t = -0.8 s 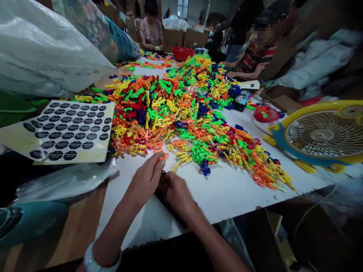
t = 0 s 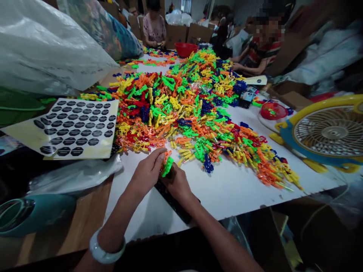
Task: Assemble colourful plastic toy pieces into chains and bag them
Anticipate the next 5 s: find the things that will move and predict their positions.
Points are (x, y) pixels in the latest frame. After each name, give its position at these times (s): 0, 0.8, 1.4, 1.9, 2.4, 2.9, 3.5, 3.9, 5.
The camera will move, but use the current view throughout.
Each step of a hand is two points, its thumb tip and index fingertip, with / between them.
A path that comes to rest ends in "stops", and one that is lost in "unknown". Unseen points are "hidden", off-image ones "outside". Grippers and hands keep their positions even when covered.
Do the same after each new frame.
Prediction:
green plastic toy piece: (167, 166) (161, 175) (161, 175) hidden hidden hidden hidden hidden hidden
green plastic toy piece: hidden (201, 148) (172, 160) hidden hidden hidden hidden hidden hidden
orange plastic toy piece: hidden hidden hidden hidden hidden (206, 146) (164, 181) hidden hidden
left hand: (164, 154)/(166, 149) (166, 155)/(170, 152) (166, 155)/(167, 145) (168, 156)/(171, 153) (168, 156)/(170, 152) (168, 156)/(170, 153) (167, 157)/(172, 153) (171, 165)/(173, 153) (171, 157)/(174, 153)
right hand: (160, 176)/(163, 171) (202, 151)/(202, 148) (170, 171)/(172, 168) (180, 153)/(176, 154) (198, 135)/(195, 131) (204, 154)/(204, 147) (163, 186)/(164, 177) (160, 187)/(152, 175) (167, 180)/(168, 179)

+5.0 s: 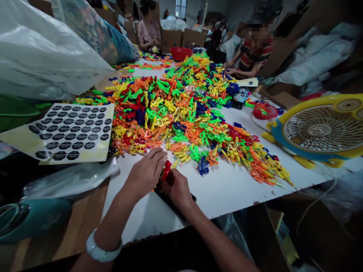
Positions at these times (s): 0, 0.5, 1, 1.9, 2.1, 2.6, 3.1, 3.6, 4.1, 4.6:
green plastic toy piece: hidden hidden hidden hidden hidden (168, 178) (161, 187) hidden hidden hidden
left hand: (165, 158)/(168, 154) (168, 161)/(171, 157) (166, 160)/(171, 157) (170, 161)/(172, 159) (169, 161)/(172, 158) (168, 160)/(172, 158) (169, 165)/(170, 159) (171, 165)/(170, 158) (176, 168)/(171, 154) (170, 163)/(171, 157)
right hand: (163, 181)/(164, 180) (194, 150)/(192, 149) (192, 159)/(194, 157) (207, 135)/(206, 133) (214, 132)/(213, 133) (160, 193)/(164, 187) (163, 195)/(160, 193) (195, 165)/(190, 162) (233, 142)/(227, 135) (226, 142)/(223, 141)

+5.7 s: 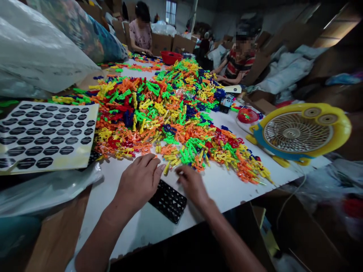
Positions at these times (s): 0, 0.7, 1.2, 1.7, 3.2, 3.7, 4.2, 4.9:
orange plastic toy piece: hidden (191, 153) (167, 171) hidden hidden hidden hidden hidden
red plastic toy piece: hidden hidden (206, 157) (206, 157) (160, 198) (136, 230) (127, 229) (163, 192)
left hand: (164, 167)/(161, 162) (161, 165)/(160, 162) (160, 166)/(160, 161) (163, 168)/(161, 162) (169, 174)/(166, 165) (168, 172)/(166, 167) (169, 174)/(168, 167) (165, 172)/(167, 167)
right hand: (183, 175)/(174, 171) (194, 161)/(192, 159) (163, 179)/(160, 175) unknown

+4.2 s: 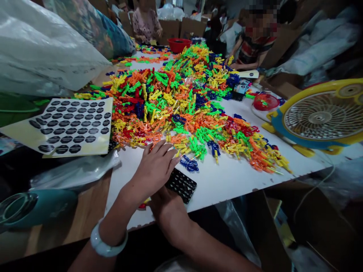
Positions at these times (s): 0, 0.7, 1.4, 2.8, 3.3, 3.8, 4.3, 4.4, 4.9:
red plastic toy piece: (143, 205) (174, 175) hidden hidden hidden hidden hidden hidden hidden
green plastic toy piece: hidden hidden hidden hidden (208, 137) (185, 155) (176, 165) (176, 165) hidden
left hand: (179, 159)/(178, 152) (176, 156)/(177, 153) (183, 171)/(177, 151) (176, 160)/(176, 151) stops
right hand: (154, 200)/(149, 196) (169, 187)/(171, 183) (166, 182)/(164, 178) (180, 168)/(176, 164) (214, 143)/(214, 145) (179, 169)/(179, 164) (191, 161)/(186, 158) (217, 153)/(212, 147) (230, 159)/(231, 154)

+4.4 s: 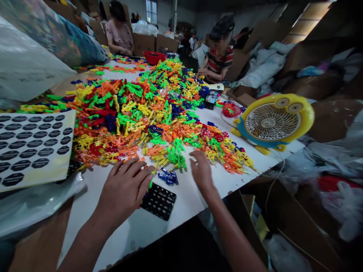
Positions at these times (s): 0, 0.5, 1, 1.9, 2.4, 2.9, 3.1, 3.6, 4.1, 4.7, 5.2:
yellow plastic toy piece: (202, 158) (200, 160) (154, 196) (145, 205) hidden hidden hidden hidden hidden hidden hidden
orange plastic toy piece: hidden hidden hidden (202, 155) (185, 166) hidden hidden hidden hidden hidden hidden
orange plastic toy piece: hidden hidden hidden hidden (201, 154) (201, 154) (201, 154) (177, 165) hidden hidden hidden
red plastic toy piece: hidden hidden hidden hidden hidden hidden hidden hidden hidden (199, 142) (159, 198)
left hand: (151, 179)/(155, 168) (151, 176)/(156, 166) (151, 178)/(157, 170) (157, 184)/(156, 171) (159, 178)/(160, 171) (161, 180)/(159, 169) (160, 179)/(159, 172) (159, 179)/(160, 168) (160, 180)/(166, 165) (159, 179)/(163, 169) (159, 178)/(163, 168)
right hand: (193, 162)/(188, 157) (206, 166)/(207, 161) (151, 206)/(151, 191) (172, 184)/(172, 178) (179, 176)/(184, 169) unknown

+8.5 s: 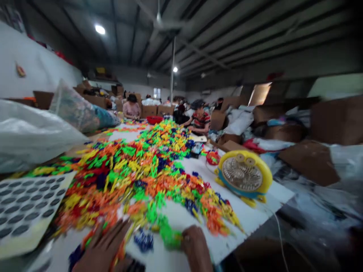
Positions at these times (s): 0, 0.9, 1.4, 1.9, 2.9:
green plastic toy piece: (169, 235) (141, 253) (127, 246) (126, 252) (123, 268)
left hand: (132, 255)/(138, 230) (130, 249)/(133, 223) (133, 247)/(133, 228) (126, 243)/(134, 224) (130, 250)/(136, 231)
right hand: (186, 233)/(182, 235) (136, 271)/(139, 266) outside/(126, 261) (126, 271)/(123, 270) (137, 259)/(135, 253)

